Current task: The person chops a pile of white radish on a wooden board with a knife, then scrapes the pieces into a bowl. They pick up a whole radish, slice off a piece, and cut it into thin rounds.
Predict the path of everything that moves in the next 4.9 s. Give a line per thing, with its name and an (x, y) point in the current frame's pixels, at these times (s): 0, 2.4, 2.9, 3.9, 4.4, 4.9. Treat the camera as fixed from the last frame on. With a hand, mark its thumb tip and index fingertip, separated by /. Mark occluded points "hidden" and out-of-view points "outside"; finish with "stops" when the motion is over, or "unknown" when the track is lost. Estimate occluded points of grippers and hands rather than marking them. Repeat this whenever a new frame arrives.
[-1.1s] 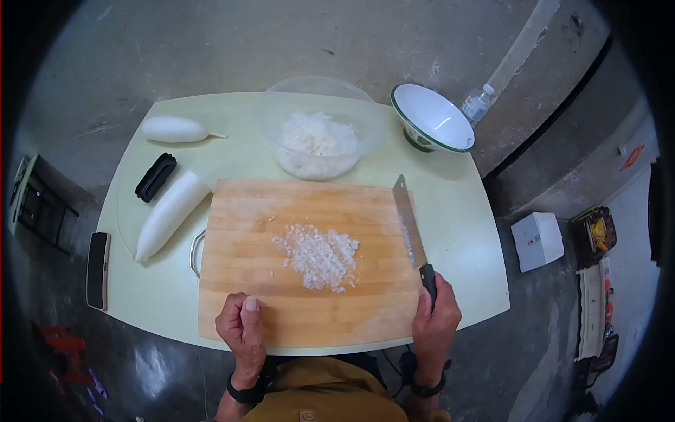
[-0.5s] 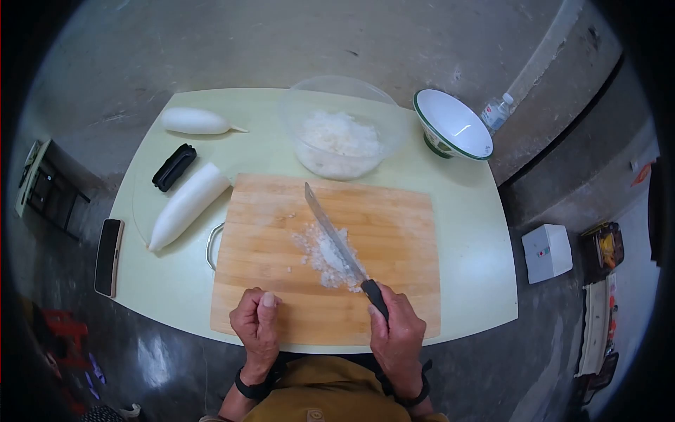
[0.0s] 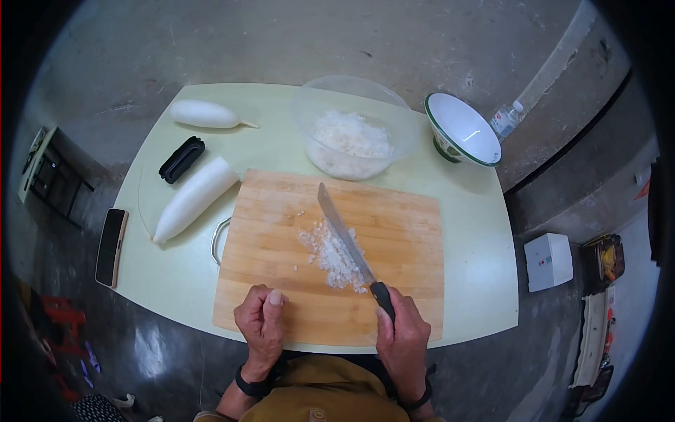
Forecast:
kitchen knife with black handle: hidden (349, 246) (341, 255) (338, 255) (345, 247) (367, 244)

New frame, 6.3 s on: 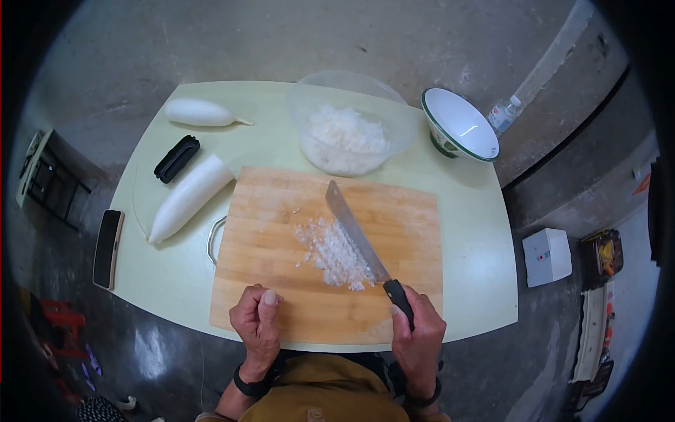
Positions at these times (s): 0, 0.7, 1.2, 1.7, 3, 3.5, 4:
kitchen knife with black handle: (365, 248) (357, 247) (354, 250) hidden (401, 243) (350, 250) (345, 252)

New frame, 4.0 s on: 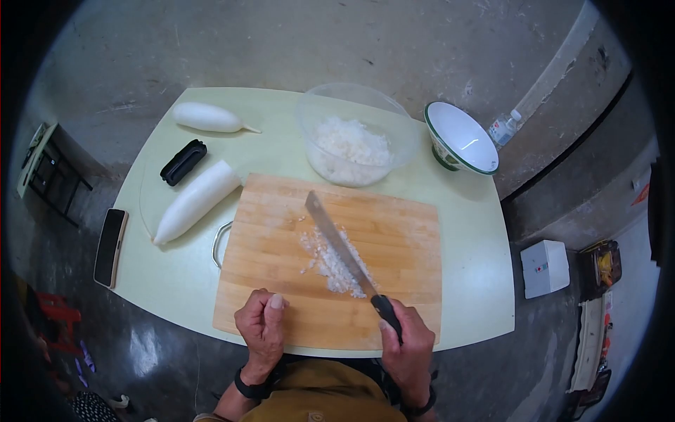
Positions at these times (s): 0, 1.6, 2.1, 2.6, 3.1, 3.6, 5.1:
kitchen knife with black handle: (349, 260) (358, 257) (354, 257) (360, 256) (368, 256) (369, 256) (340, 270)
right hand: (386, 319)/(391, 296) (390, 315)/(394, 293) (387, 317)/(390, 293) (392, 315)/(396, 292) (398, 312)/(403, 291) (398, 313)/(404, 290) (378, 328)/(381, 302)

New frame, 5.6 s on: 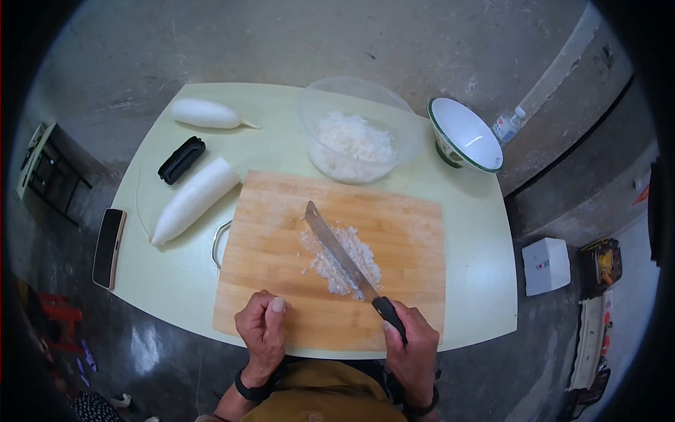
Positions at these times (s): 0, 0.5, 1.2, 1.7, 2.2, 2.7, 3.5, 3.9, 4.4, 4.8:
kitchen knife with black handle: (350, 266) (360, 261) (373, 257) (373, 256) (370, 256) (363, 258) (383, 256) (381, 253) (392, 252) (392, 257)
right hand: (386, 325)/(389, 301) (393, 319)/(398, 296) (405, 316)/(410, 294) (404, 316)/(409, 295) (403, 316)/(408, 293) (398, 318)/(402, 295) (411, 314)/(417, 293) (411, 315)/(416, 294) (415, 313)/(422, 293) (416, 313)/(423, 293)

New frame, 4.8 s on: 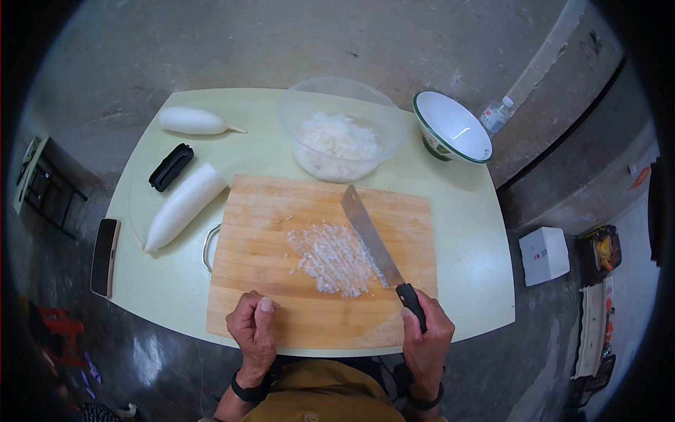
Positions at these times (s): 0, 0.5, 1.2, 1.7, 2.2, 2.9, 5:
kitchen knife with black handle: (380, 253) (369, 252) (364, 254) (360, 257) (355, 260) (350, 261) (338, 271)

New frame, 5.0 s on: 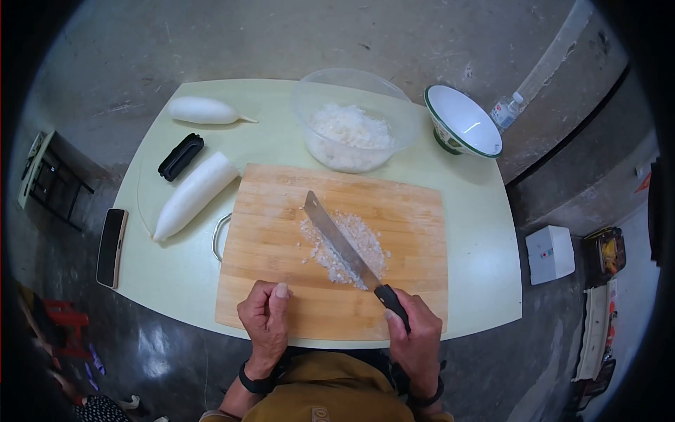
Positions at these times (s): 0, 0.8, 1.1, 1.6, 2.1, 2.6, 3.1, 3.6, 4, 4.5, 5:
kitchen knife with black handle: (351, 256) (349, 257) (345, 258) (347, 246) (347, 252) (344, 252) (349, 250) (348, 248) (344, 244) (349, 244) (355, 247)

